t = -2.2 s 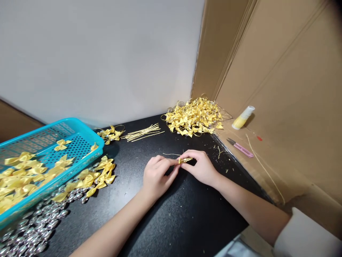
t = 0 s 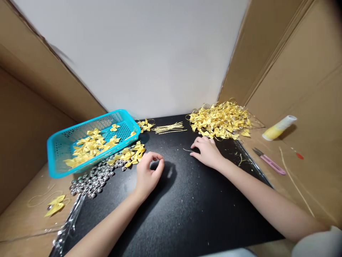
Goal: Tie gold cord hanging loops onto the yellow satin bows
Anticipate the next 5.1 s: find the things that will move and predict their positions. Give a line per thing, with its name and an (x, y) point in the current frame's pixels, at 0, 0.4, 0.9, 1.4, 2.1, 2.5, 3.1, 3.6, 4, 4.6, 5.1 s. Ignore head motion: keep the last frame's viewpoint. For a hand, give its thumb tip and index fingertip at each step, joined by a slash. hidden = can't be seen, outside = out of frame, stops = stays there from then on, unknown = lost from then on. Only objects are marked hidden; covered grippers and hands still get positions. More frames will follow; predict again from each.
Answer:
short gold cord: (188, 151) (183, 152) (192, 145) (226, 161) (220, 165) (215, 167) (238, 156) (223, 147) (221, 146) (218, 149) (215, 149)
left hand: (161, 159)/(162, 162) (167, 167)/(167, 169) (191, 154)/(191, 148) (199, 163)/(199, 168) (188, 169)/(186, 178) (182, 179)/(180, 185) (203, 165)/(201, 171) (195, 153)/(197, 155) (197, 155)/(199, 157) (203, 166)/(203, 169) (200, 163)/(200, 168)
right hand: (192, 154)/(192, 151) (183, 152)/(186, 155) (184, 139)/(189, 142) (210, 141)/(211, 143) (191, 168)/(192, 170) (195, 167)/(197, 169) (200, 160)/(202, 162) (203, 160)/(203, 163) (204, 159)/(203, 162) (203, 160)/(203, 162) (200, 165)/(203, 166)

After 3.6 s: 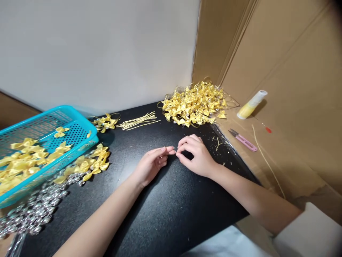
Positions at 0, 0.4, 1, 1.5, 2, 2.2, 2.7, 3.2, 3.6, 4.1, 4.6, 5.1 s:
short gold cord: (175, 151) (176, 150) (176, 155) (175, 155) (175, 158) (176, 160) (176, 163) (175, 164) (175, 164) (176, 164) (169, 153) (172, 158)
left hand: (168, 148)/(172, 149) (170, 150)/(175, 150) (179, 160)/(179, 163) (175, 158)/(176, 163) (171, 156)/(173, 166) (173, 160)/(175, 170) (175, 166)/(174, 177) (173, 166)/(168, 175) (173, 163)/(168, 174) (172, 161)/(167, 171) (168, 155)/(169, 163) (171, 158)/(173, 168)
right hand: (178, 153)/(179, 157) (179, 152)/(179, 156) (177, 154)/(178, 156) (175, 160)/(179, 160) (177, 158)/(179, 161) (178, 156)/(179, 159) (176, 157)/(177, 161) (174, 159)/(176, 163) (176, 156)/(174, 162) (183, 154)/(179, 157) (178, 162)/(168, 157) (177, 158)/(168, 155)

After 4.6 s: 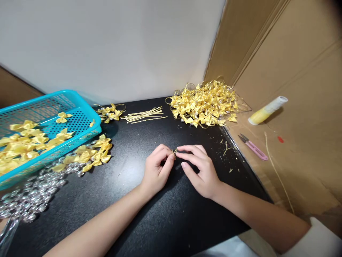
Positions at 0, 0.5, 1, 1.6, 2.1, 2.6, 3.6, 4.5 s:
short gold cord: (175, 152) (178, 158) (179, 163) (179, 168) (179, 161) (180, 161) (177, 169) (180, 163)
left hand: (174, 155)/(175, 163) (177, 158)/(178, 169) (180, 164)/(174, 178) (180, 171)/(171, 181) (178, 165)/(174, 175) (178, 165)/(173, 175) (176, 174)/(169, 180) (180, 167)/(179, 177)
right hand: (184, 163)/(174, 157) (184, 158)/(174, 155) (182, 162)/(177, 163) (178, 170)/(177, 169) (180, 162)/(178, 162) (184, 161)/(178, 163) (178, 169)/(178, 170) (183, 164)/(182, 155)

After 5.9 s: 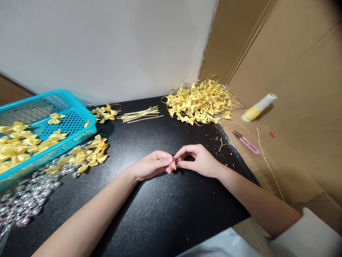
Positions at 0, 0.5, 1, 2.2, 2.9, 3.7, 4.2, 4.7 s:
short gold cord: (175, 161) (175, 159) (174, 157) (182, 154) (180, 153) (178, 154) (177, 153) (177, 151)
left hand: (173, 160)/(172, 171) (173, 158)/(169, 170) (173, 156)/(171, 168) (183, 170)/(179, 176) (183, 159)/(182, 156) (182, 158)/(180, 160) (176, 152)/(176, 156) (175, 149)/(174, 155)
right hand: (176, 165)/(175, 161) (177, 166)/(177, 161) (174, 164)/(173, 159) (186, 144)/(188, 148) (180, 153)/(183, 156) (183, 150)/(181, 152) (181, 154)/(181, 158) (182, 152)/(181, 157)

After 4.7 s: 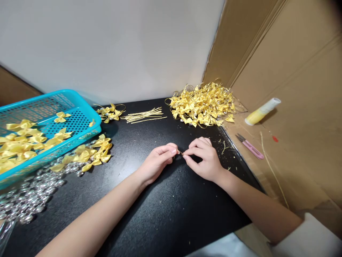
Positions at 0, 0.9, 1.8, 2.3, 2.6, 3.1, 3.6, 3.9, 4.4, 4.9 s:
left hand: (180, 151)/(178, 157) (185, 160)/(186, 160) (182, 157)/(181, 160) (181, 156)/(179, 161) (181, 156)/(179, 160) (180, 155)/(179, 158) (177, 153)/(177, 156) (177, 151)/(176, 155) (177, 152)/(177, 156) (179, 154)/(178, 158)
right hand: (185, 154)/(184, 159) (186, 157)/(186, 161) (184, 154)/(187, 158) (184, 154)/(184, 154) (184, 153)/(185, 158) (185, 153)/(185, 156) (188, 152)/(187, 153) (183, 156)/(177, 153) (181, 157)/(176, 154) (182, 152)/(182, 152)

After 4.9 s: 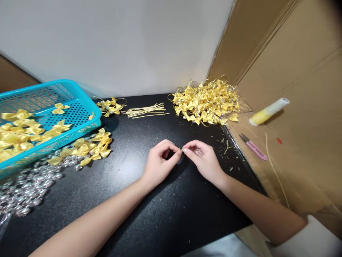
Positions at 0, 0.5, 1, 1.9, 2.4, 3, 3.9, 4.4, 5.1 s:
left hand: (181, 152)/(180, 156) (181, 154)/(180, 159) (181, 157)/(181, 161) (181, 155)/(181, 158) (181, 159)/(184, 153) (182, 154)/(182, 158) (181, 150)/(182, 150) (179, 151)/(180, 158) (184, 155)/(187, 156)
right hand: (184, 150)/(184, 150) (186, 149)/(186, 153) (186, 151)/(186, 155) (186, 152)/(186, 156) (187, 151)/(187, 155) (190, 151)/(191, 156) (187, 155)/(187, 161) (189, 153)/(189, 158) (189, 155)/(190, 160)

